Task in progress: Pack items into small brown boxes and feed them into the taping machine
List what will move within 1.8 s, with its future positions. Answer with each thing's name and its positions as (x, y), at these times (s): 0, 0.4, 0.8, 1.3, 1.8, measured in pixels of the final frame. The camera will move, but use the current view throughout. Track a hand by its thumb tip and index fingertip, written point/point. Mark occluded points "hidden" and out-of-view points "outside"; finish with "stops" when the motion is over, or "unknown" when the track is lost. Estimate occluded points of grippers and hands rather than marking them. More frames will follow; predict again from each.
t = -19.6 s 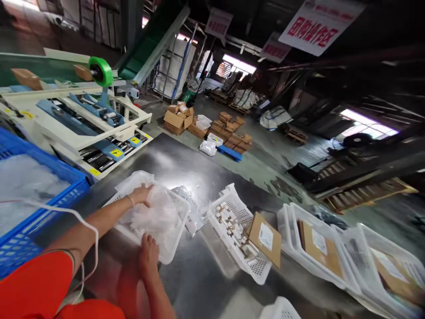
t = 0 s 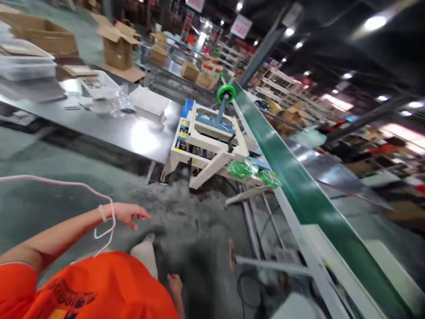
left hand: (132, 231)/(148, 221) (130, 191)/(136, 183) (115, 152)/(114, 151) (92, 119)/(93, 122) (93, 120)/(95, 124)

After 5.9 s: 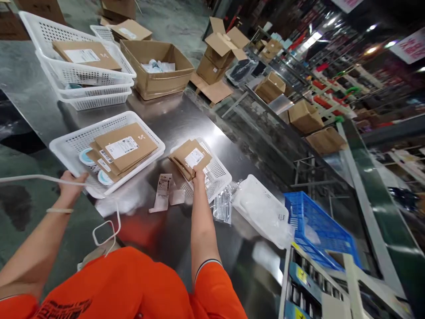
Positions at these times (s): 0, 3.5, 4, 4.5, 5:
white basket of flat cartons and round blue items: (108, 152) (127, 156) stops
stack of small flat brown cartons: (191, 159) (198, 250) stops
small brown box: hidden (246, 278) (233, 275) (222, 273) (238, 296)
small white bottle with gold cap: hidden hidden hidden (218, 191) (223, 250)
small white bottle with gold cap: hidden hidden hidden (222, 185) (229, 243)
left hand: (87, 176)/(80, 175) (229, 279)/(242, 266) unknown
right hand: (193, 165)/(196, 165) (243, 255)/(245, 263) (192, 187)/(193, 175) (210, 195)/(214, 182) (220, 254)/(220, 237)

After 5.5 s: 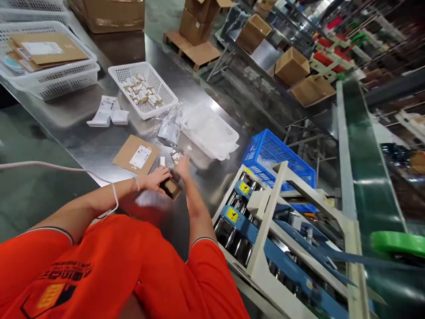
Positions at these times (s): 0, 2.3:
left hand: (164, 194)/(170, 180) (173, 179)/(174, 175)
right hand: (176, 163)/(177, 157) (174, 192)/(177, 182)

